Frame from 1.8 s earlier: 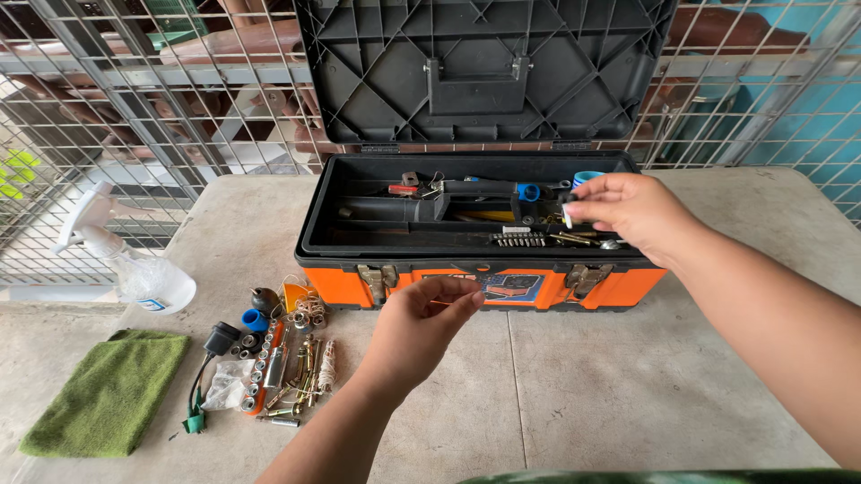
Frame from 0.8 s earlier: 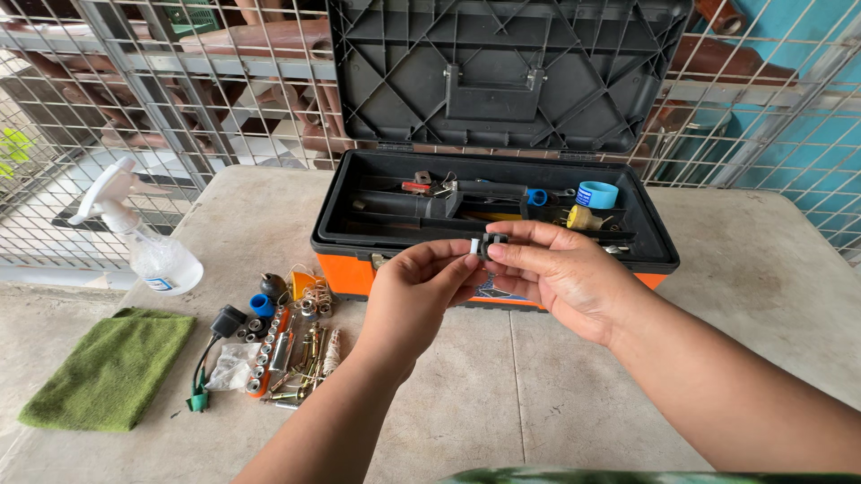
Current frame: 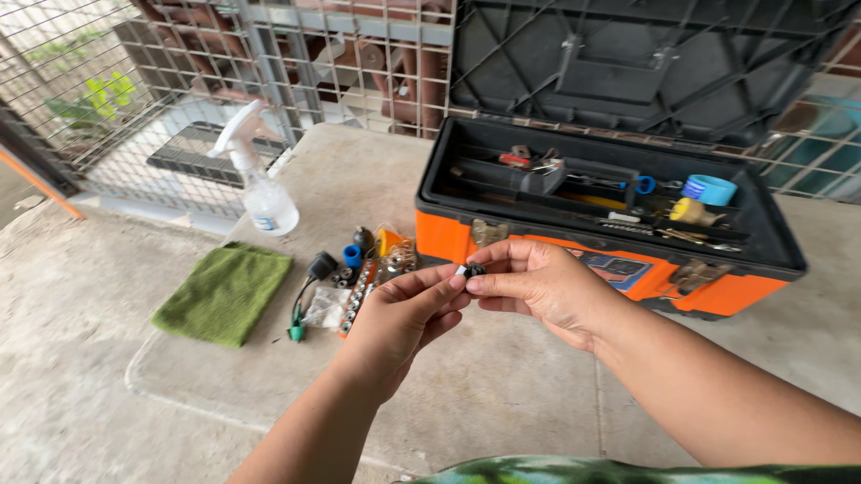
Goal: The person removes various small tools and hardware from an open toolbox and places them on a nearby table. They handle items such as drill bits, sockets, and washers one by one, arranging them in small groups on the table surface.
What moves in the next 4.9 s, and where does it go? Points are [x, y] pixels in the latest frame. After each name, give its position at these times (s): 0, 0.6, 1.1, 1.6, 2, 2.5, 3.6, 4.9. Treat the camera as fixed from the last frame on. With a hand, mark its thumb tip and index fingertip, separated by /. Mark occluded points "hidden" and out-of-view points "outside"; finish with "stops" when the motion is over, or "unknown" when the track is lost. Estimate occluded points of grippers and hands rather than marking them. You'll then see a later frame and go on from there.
small white plastic piece: [461, 272] [349, 310] [349, 319] hidden hidden hidden hidden hidden
small black fitting: [475, 272] [437, 306] [428, 315] [400, 318] [335, 295] [358, 287] hidden hidden
yellowish plastic plug: [690, 212] [690, 212] [690, 212] [690, 212] [690, 212] [690, 212] [690, 212] [665, 203]
left hand: [452, 280]/[462, 276] [348, 316]/[345, 309] [347, 320]/[340, 312] [388, 332]/[398, 322] [338, 305]/[331, 292] [354, 292]/[350, 278] [483, 286]/[478, 278] [640, 236]/[602, 219]
right hand: [479, 281]/[473, 264] [435, 321]/[436, 304] [423, 329]/[426, 315] [398, 333]/[405, 314] [417, 345]/[416, 325] [452, 347]/[452, 330] [509, 284]/[506, 268] [681, 194]/[672, 190]

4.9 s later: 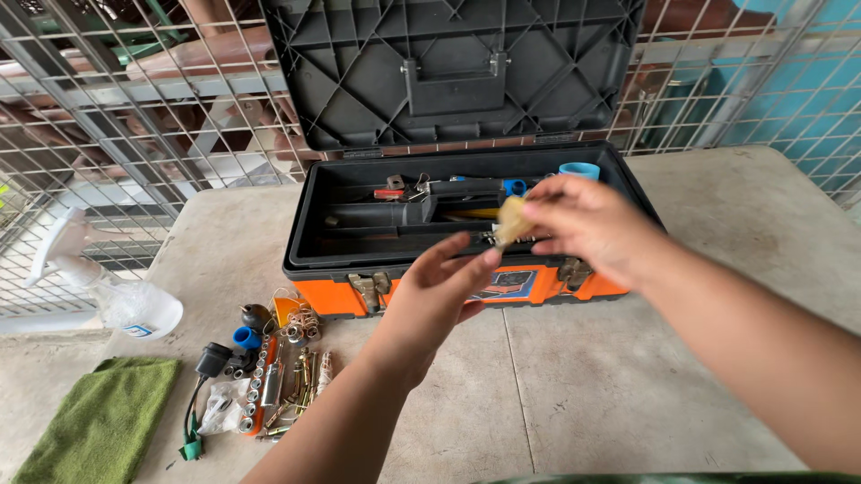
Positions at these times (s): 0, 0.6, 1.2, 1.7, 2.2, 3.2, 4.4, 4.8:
yellowish plastic plug: [513, 221] [423, 296] [244, 306] [210, 309] [229, 308] [255, 317] stops
screwdriver bit set in black holder: hidden [496, 244] [478, 244] [479, 237] [467, 231] [524, 216] [354, 363] [350, 273]
left hand: [488, 260]/[466, 244] [436, 303]/[429, 288] [267, 315]/[247, 298] [228, 314]/[202, 306] [236, 320]/[216, 311] [358, 304]/[349, 288] [368, 367]/[372, 373] [354, 285]/[342, 291]
right hand: [533, 206]/[530, 201] [509, 243]/[489, 237] [510, 240]/[476, 237] [508, 251]/[497, 236] [500, 247]/[487, 229] [553, 191]/[554, 185] [447, 279]/[444, 259] [495, 206]/[499, 170]

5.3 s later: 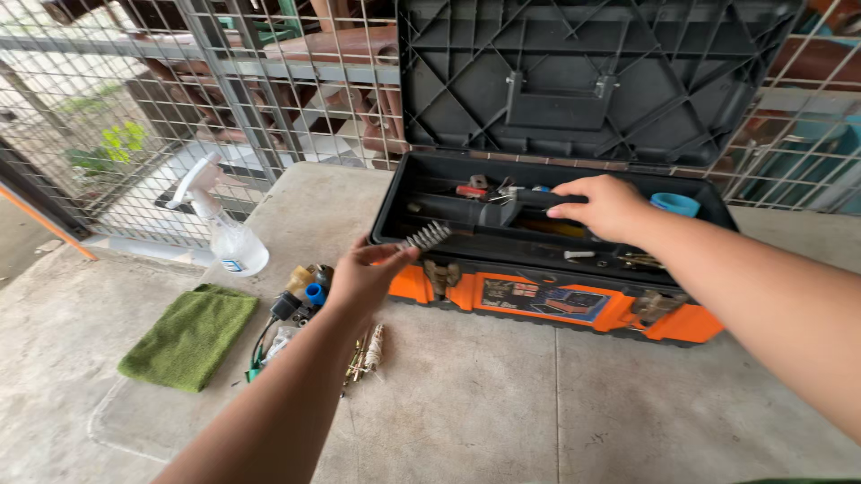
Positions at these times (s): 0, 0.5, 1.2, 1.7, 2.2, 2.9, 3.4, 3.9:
screwdriver bit set in black holder: [425, 238] [439, 246] [447, 260] [510, 282] [583, 316] [404, 345] [421, 293] [414, 287]
orange and black toolbox: [554, 242] [554, 242] [579, 252] [669, 283] [768, 315] stops
left hand: [413, 250]/[404, 253] [426, 260]/[418, 260] [437, 277]/[421, 274] [499, 299]/[478, 289] [564, 338]/[558, 335] [389, 352]/[391, 343] [349, 379]/[356, 372] [336, 390]/[348, 387]
right hand: [550, 216]/[553, 197] [560, 215]/[563, 196] [743, 274]/[777, 277] outside unknown

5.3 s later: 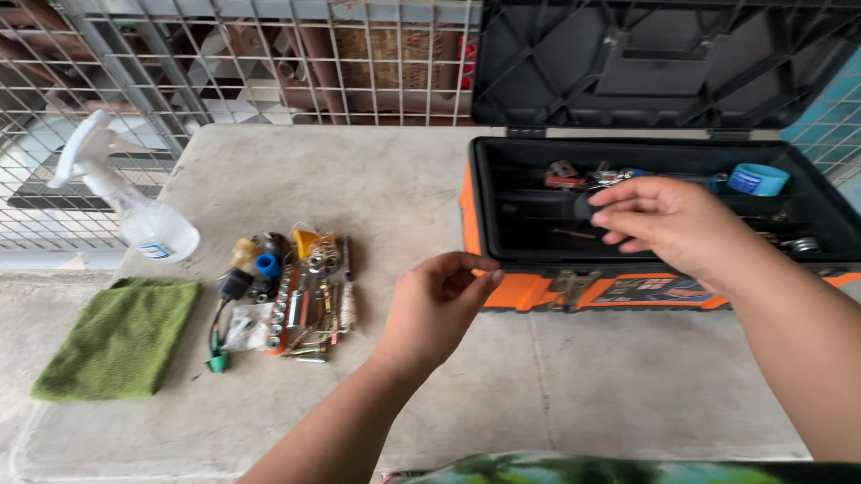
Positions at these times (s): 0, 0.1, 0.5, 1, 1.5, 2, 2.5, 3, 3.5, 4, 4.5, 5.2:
brass screw: [573, 234] [573, 234] [573, 234] [577, 239] [587, 229] [599, 216] [446, 276] hidden hidden hidden hidden hidden
brass screw: hidden hidden hidden [708, 252] [696, 253] [686, 248] [654, 201] [395, 297] [399, 278] [373, 315] [381, 244] [363, 292]
small spool of white string: [347, 307] [347, 307] [347, 307] [347, 307] [347, 307] [347, 307] [347, 307] [352, 298] [393, 292] [392, 282] [397, 224] [403, 231]
left hand: [494, 277]/[491, 273] [540, 265]/[539, 257] [570, 241]/[578, 241] [576, 239]/[580, 241] [607, 225]/[600, 225] [641, 228]/[627, 228] [466, 284]/[452, 284] [370, 323]/[343, 293] [395, 308]/[386, 297] [306, 303]/[300, 301] [348, 292]/[353, 285] [343, 330]/[346, 320]
right hand: [604, 218]/[593, 207] [646, 219]/[638, 205] [754, 220]/[744, 202] [764, 244]/[753, 234] [723, 252]/[719, 250] [712, 245]/[706, 250] [676, 213]/[659, 215] [410, 309]/[402, 306] [400, 286]/[398, 290] [386, 315]/[381, 311] [385, 255]/[388, 253] [360, 292]/[367, 294]

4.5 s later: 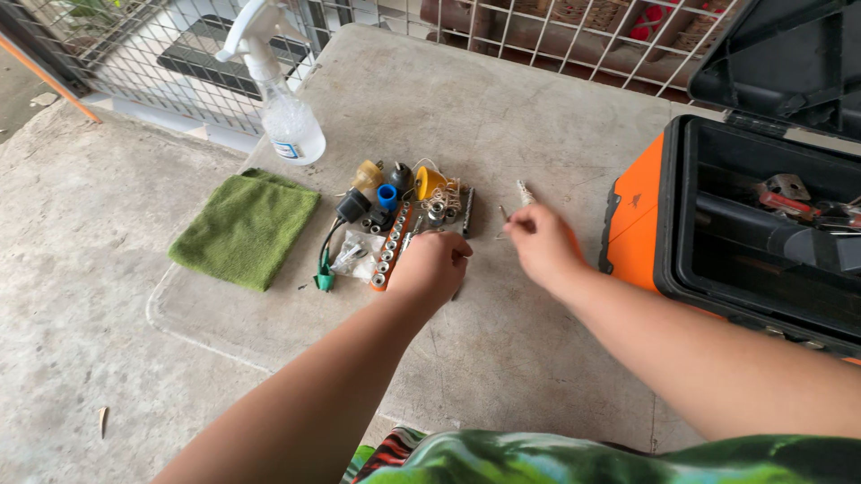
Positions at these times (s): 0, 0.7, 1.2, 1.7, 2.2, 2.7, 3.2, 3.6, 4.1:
brass screw: [504, 215] [468, 260] [462, 259] [448, 272] stops
left hand: [459, 259]/[465, 253] [447, 301]/[452, 291] [449, 300]/[463, 287] [541, 328]/[547, 305] [853, 342]/outside outside outside outside outside
right hand: [507, 229]/[510, 227] [467, 259]/[472, 264] [468, 262]/[466, 263] [563, 311]/[547, 305] outside outside outside outside outside

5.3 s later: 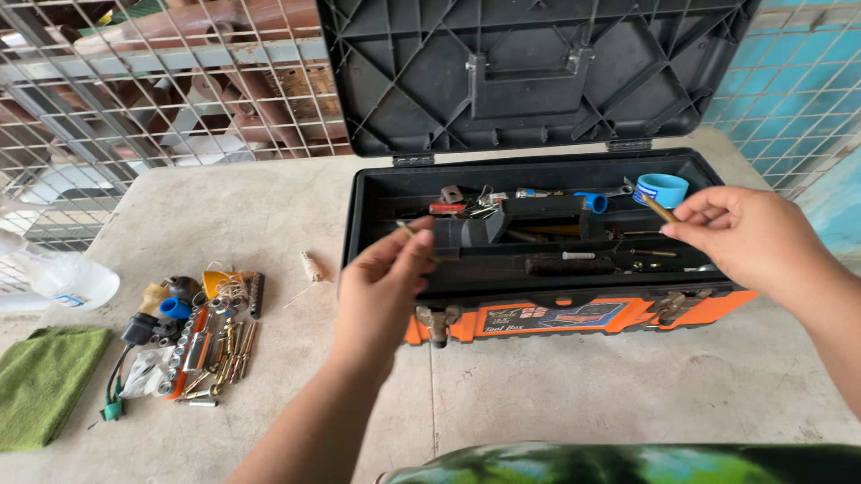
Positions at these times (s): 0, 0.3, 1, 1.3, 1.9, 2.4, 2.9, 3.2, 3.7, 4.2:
brass bolt: [412, 235] [295, 271] hidden hidden hidden hidden hidden hidden hidden hidden
thin brass and black screwdriver: [657, 207] [536, 214] [323, 307] [278, 330] [248, 349] [247, 346] [240, 347] [235, 349] [225, 351] [225, 351]
black tool handle: [565, 266] [565, 266] [565, 266] [565, 266] hidden hidden hidden hidden [552, 263] [538, 221]
left hand: [425, 240]/[431, 228] [311, 285]/[307, 268] [265, 329]/[259, 327] [238, 328]/[229, 324] [194, 376]/[196, 372] [191, 374]/[193, 370] [211, 356]/[215, 347] [293, 302]/[298, 294] [407, 284]/[414, 278] [417, 276]/[421, 268]
right hand: [668, 238]/[679, 226] [551, 249]/[554, 235] [348, 333]/[360, 326] [303, 351]/[317, 346] [261, 352]/[273, 347] [262, 351]/[274, 348] [272, 309]/[279, 315] [480, 232]/[481, 229] [574, 278]/[574, 258] [550, 246]/[553, 223]

